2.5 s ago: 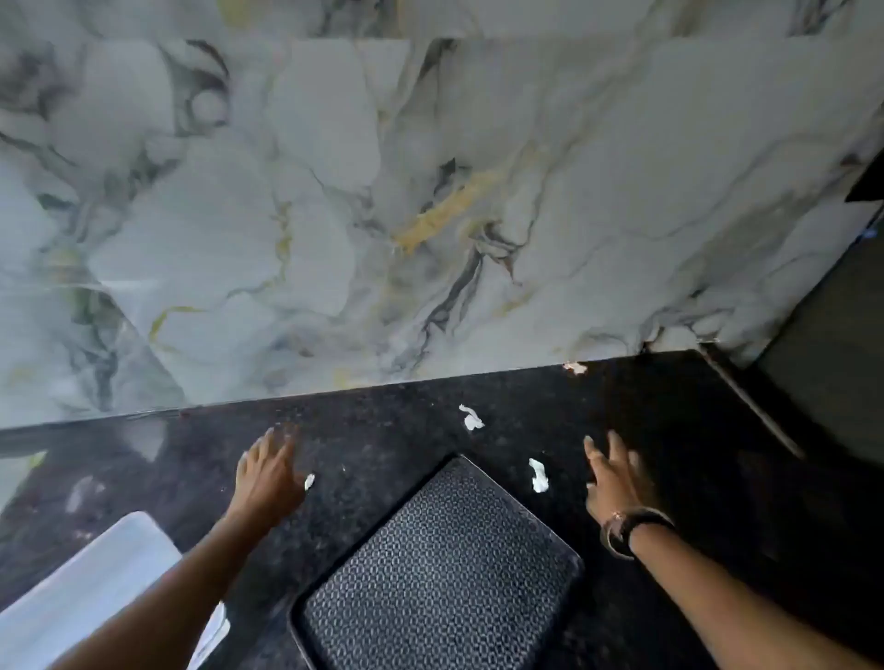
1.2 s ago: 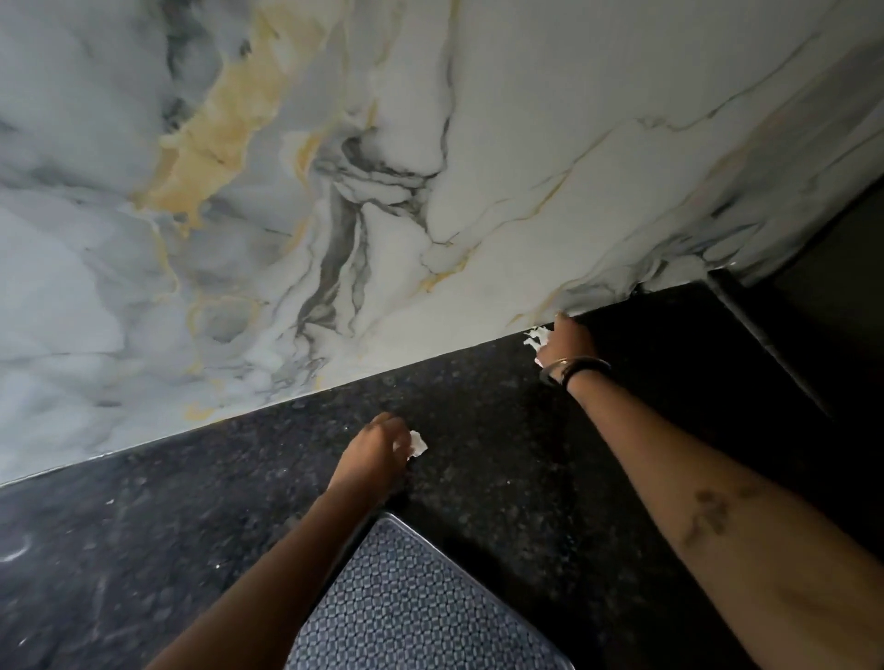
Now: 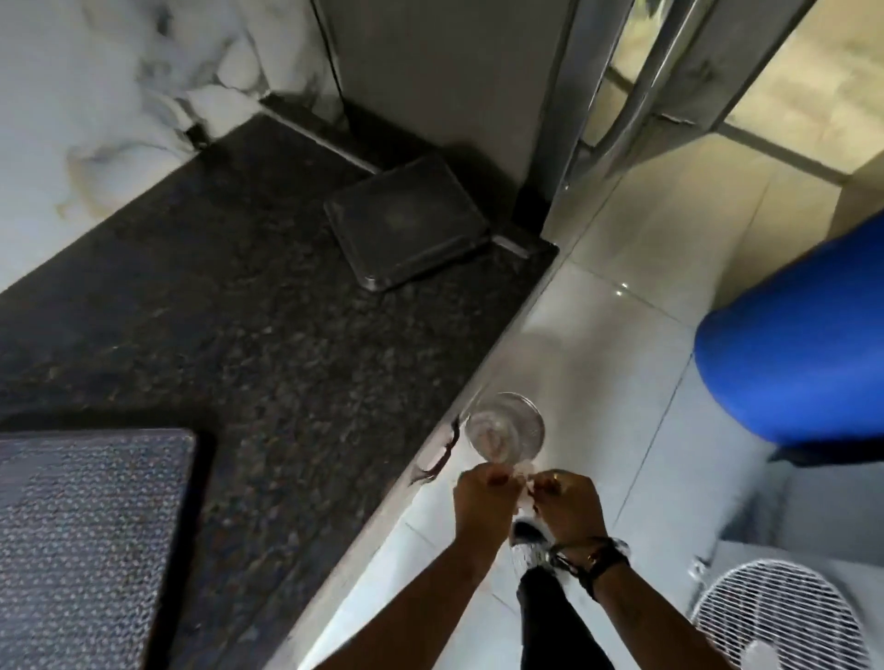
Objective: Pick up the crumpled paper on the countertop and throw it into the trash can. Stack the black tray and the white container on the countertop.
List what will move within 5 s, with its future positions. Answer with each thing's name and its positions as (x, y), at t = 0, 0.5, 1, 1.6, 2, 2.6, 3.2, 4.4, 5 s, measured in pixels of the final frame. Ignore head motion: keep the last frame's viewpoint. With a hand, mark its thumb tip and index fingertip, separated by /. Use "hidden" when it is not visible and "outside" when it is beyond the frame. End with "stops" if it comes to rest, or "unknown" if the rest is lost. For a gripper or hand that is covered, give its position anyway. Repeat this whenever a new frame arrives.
large black textured tray: (86, 546) (86, 546) (86, 546) (142, 556) (183, 555) (210, 466) stops
white plastic container: outside outside outside outside outside outside (189, 554) (140, 591) (140, 591)
small black tray: (407, 221) (407, 221) (407, 221) (407, 221) (407, 221) (407, 221) (407, 221) (403, 224) (170, 367)
left hand: (518, 485)/(524, 488) (510, 440)/(512, 439) (247, 536)/(248, 534) outside outside outside outside (305, 205)/(344, 227) outside
right hand: (530, 493)/(526, 504) (542, 426)/(541, 432) (349, 452)/(342, 436) (224, 483)/(229, 470) (242, 522)/(258, 491) outside (198, 549)/(227, 550) (443, 148)/(454, 170) (167, 250)/(158, 244)

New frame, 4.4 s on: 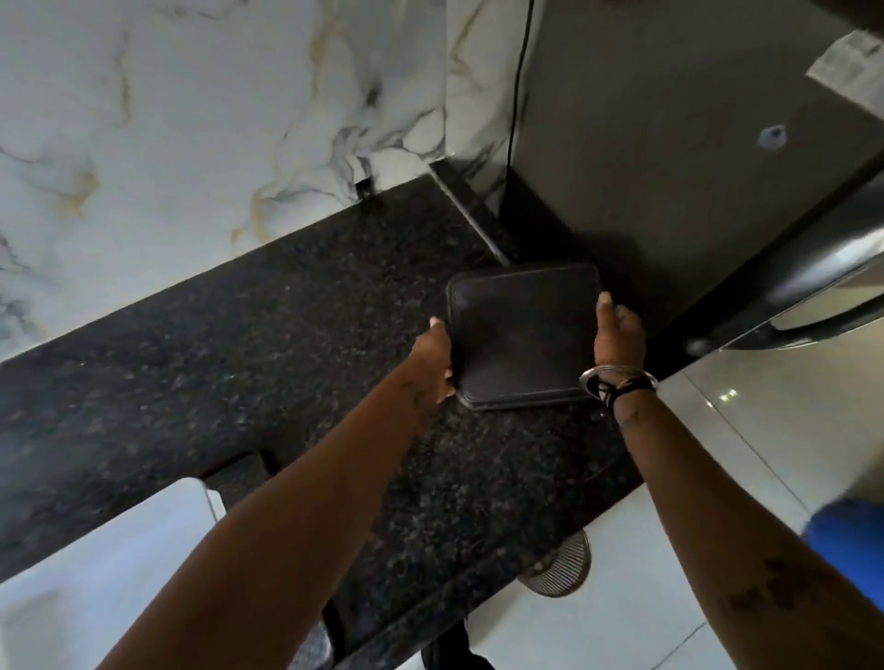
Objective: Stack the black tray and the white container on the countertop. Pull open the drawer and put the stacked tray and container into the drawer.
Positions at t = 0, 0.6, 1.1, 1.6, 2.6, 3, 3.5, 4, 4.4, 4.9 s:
large black textured tray: (256, 504) (256, 504) (256, 504) (256, 504) (256, 504) (256, 504) (256, 504) (255, 661) outside outside
white plastic container: (104, 580) (104, 580) (104, 580) (104, 580) (104, 580) (104, 580) (104, 580) outside outside outside
small black tray: (525, 336) (268, 448) (162, 611) (172, 619) (165, 591) (165, 591) (165, 591) outside outside outside
left hand: (439, 318)/(468, 343) (83, 523)/(109, 497) outside outside outside outside outside outside outside outside
right hand: (600, 298)/(601, 312) (303, 394)/(297, 379) (181, 586)/(190, 576) (174, 631)/(189, 610) outside outside outside outside/(298, 592) outside outside

